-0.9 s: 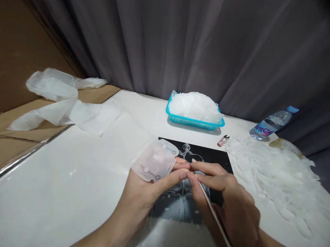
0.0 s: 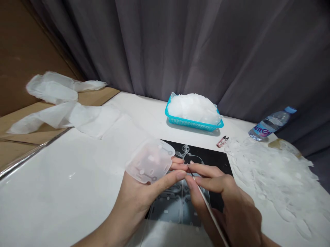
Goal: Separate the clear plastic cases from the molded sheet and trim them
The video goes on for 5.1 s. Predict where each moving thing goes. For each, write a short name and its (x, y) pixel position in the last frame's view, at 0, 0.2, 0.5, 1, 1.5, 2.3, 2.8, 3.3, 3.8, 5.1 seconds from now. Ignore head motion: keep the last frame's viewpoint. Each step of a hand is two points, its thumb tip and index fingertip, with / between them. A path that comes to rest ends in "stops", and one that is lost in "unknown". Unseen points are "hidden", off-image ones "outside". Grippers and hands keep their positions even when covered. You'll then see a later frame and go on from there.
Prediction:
translucent plastic case: (150, 162) (148, 163) (146, 165) (150, 163) (153, 161) (151, 160) (151, 160) (152, 161) (154, 161) (154, 154)
white-handled craft knife: (209, 209) (210, 210) (210, 211) (209, 211) (212, 208) (209, 205) (211, 204) (210, 204) (210, 204) (216, 185)
left hand: (180, 169)/(176, 165) (182, 169)/(177, 166) (183, 170)/(177, 165) (181, 170)/(177, 167) (181, 170)/(180, 166) (180, 167)/(179, 160) (178, 168)/(177, 163) (181, 168)/(181, 162) (181, 168)/(183, 163) (180, 163)/(179, 158)
right hand: (193, 181)/(194, 186) (193, 180)/(193, 184) (194, 178)/(194, 184) (191, 180)/(193, 183) (191, 180)/(194, 183) (191, 184)/(194, 182) (191, 180)/(196, 183) (189, 180)/(194, 181) (189, 180)/(190, 180) (200, 148)/(191, 145)

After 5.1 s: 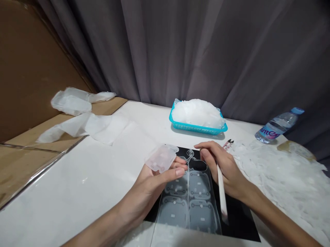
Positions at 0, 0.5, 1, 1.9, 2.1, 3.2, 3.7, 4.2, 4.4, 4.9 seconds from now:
translucent plastic case: (161, 158) (162, 156) (157, 155) (157, 157) (158, 158) (157, 162) (154, 166) stops
white-handled craft knife: (221, 189) (230, 209) (211, 226) (228, 202) (239, 208) (212, 208) (212, 210) (213, 209) (214, 208) (210, 208)
left hand: (185, 167)/(184, 162) (183, 164)/(181, 159) (179, 161)/(177, 156) (182, 166)/(178, 159) (181, 165)/(178, 160) (185, 170)/(182, 165) (186, 174)/(181, 174) (187, 172)/(182, 173) (185, 174)/(181, 173) (185, 174)/(182, 172)
right hand: (204, 152)/(196, 150) (205, 165)/(195, 150) (194, 194)/(184, 174) (251, 200)/(211, 171) (217, 193)/(207, 176) (198, 185)/(193, 179) (198, 187)/(193, 182) (199, 184)/(196, 188) (197, 186)/(194, 185) (200, 187)/(196, 187)

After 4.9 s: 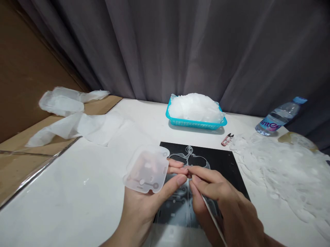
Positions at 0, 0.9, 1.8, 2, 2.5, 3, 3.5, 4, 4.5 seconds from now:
translucent plastic case: (146, 169) (146, 170) (148, 168) (150, 168) (153, 167) (153, 167) (153, 166) (153, 165) (150, 162)
left hand: (182, 174)/(178, 172) (181, 174)/(178, 173) (179, 173)/(176, 172) (180, 174)/(176, 172) (182, 171)/(179, 166) (183, 172)/(178, 166) (182, 171)/(178, 166) (182, 169)/(180, 166) (177, 164)/(176, 163)
right hand: (197, 188)/(193, 188) (195, 188)/(193, 187) (197, 192)/(191, 185) (199, 198)/(190, 182) (200, 194)/(191, 182) (200, 190)/(189, 182) (197, 191)/(188, 181) (203, 195)/(194, 186) (197, 187)/(183, 164)

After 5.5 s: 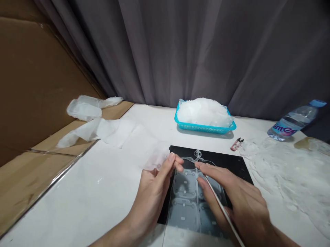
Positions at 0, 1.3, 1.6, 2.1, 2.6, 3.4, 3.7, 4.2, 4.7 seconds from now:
translucent plastic case: (155, 158) (157, 163) (154, 166) (153, 170) (154, 169) (162, 161) (162, 161) (162, 162) (162, 164)
white-handled craft knife: (221, 206) (217, 213) (217, 214) (216, 213) (215, 212) (221, 212) (225, 210) (230, 213) (233, 214)
left hand: (176, 153)/(179, 166) (190, 170)/(187, 171) (190, 170)/(187, 173) (190, 170)/(190, 174) (189, 169)/(187, 174) (181, 158)/(182, 163) (181, 158)/(183, 165) (187, 167)/(184, 162) (189, 170)/(187, 166)
right hand: (204, 180)/(201, 171) (200, 191)/(196, 181) (201, 187)/(195, 183) (201, 186)/(191, 179) (201, 185)/(192, 181) (204, 184)/(199, 186) (205, 180)/(201, 180) (210, 186)/(196, 175) (206, 189)/(192, 180)

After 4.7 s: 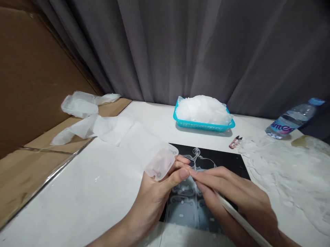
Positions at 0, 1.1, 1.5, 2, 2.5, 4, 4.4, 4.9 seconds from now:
white-handled craft knife: (232, 212) (239, 212) (234, 213) (237, 207) (232, 209) (233, 209) (235, 211) (237, 211)
left hand: (188, 167)/(186, 164) (189, 166)/(184, 162) (187, 165)/(183, 160) (188, 165)/(187, 172) (190, 167)/(186, 172) (191, 173)/(189, 176) (192, 173)/(191, 174) (193, 170)/(191, 172)
right hand: (205, 187)/(190, 177) (212, 184)/(197, 182) (207, 186)/(192, 180) (207, 178)/(205, 173) (205, 186)/(202, 179) (207, 182)/(206, 186) stops

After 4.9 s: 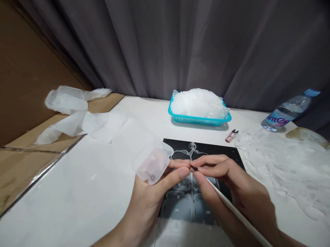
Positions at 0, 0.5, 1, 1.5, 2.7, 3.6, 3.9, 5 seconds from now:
left hand: (186, 166)/(185, 168) (189, 168)/(187, 169) (188, 168)/(187, 169) (187, 168)/(186, 169) (187, 169)/(187, 172) stops

